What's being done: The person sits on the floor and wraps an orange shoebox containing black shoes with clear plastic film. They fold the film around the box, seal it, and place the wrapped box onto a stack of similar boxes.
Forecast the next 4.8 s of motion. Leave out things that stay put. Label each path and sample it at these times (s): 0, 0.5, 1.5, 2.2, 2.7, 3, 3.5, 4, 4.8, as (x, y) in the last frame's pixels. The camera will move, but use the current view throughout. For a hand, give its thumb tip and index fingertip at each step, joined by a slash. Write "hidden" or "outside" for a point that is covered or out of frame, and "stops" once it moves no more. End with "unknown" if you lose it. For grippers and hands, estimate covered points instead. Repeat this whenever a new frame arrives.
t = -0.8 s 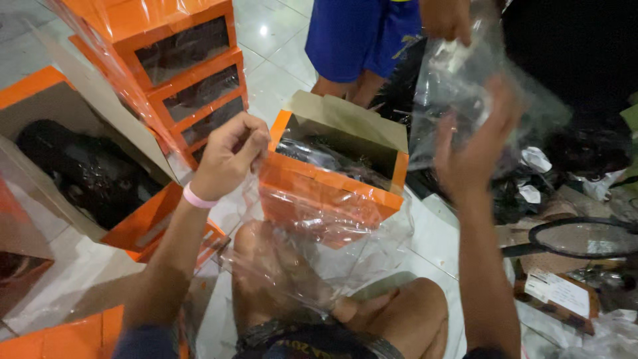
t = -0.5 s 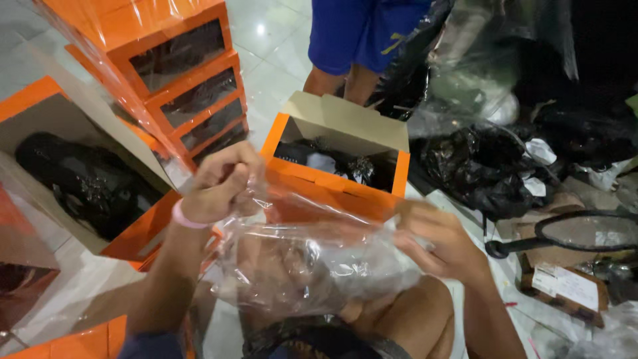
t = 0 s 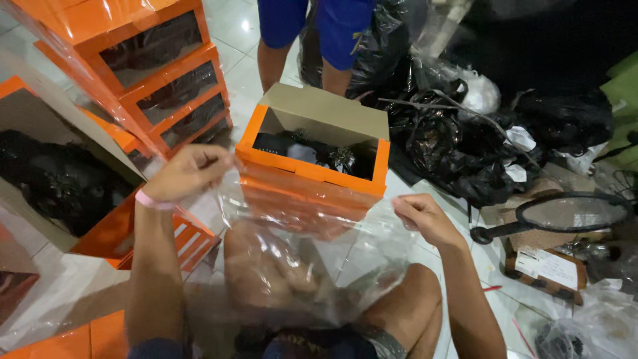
clear plastic film bag: (314, 249) (321, 216) (323, 214) (322, 226) (320, 230) (321, 240) (322, 236) (319, 219) (330, 96)
left hand: (232, 165)/(241, 171) (246, 119)/(245, 120) (257, 106)/(255, 128) (256, 106)/(265, 126) (250, 117)/(258, 136) (239, 142)/(252, 153) (231, 178)/(226, 162) (257, 174)/(254, 164) (242, 146)/(246, 144)
right hand: (400, 202)/(412, 220) (388, 151)/(389, 155) (390, 150)/(377, 146) (372, 164)/(365, 163) (383, 191)/(369, 183) (386, 207)/(375, 195) (382, 220)/(410, 190) (403, 217)/(424, 208) (388, 177)/(383, 172)

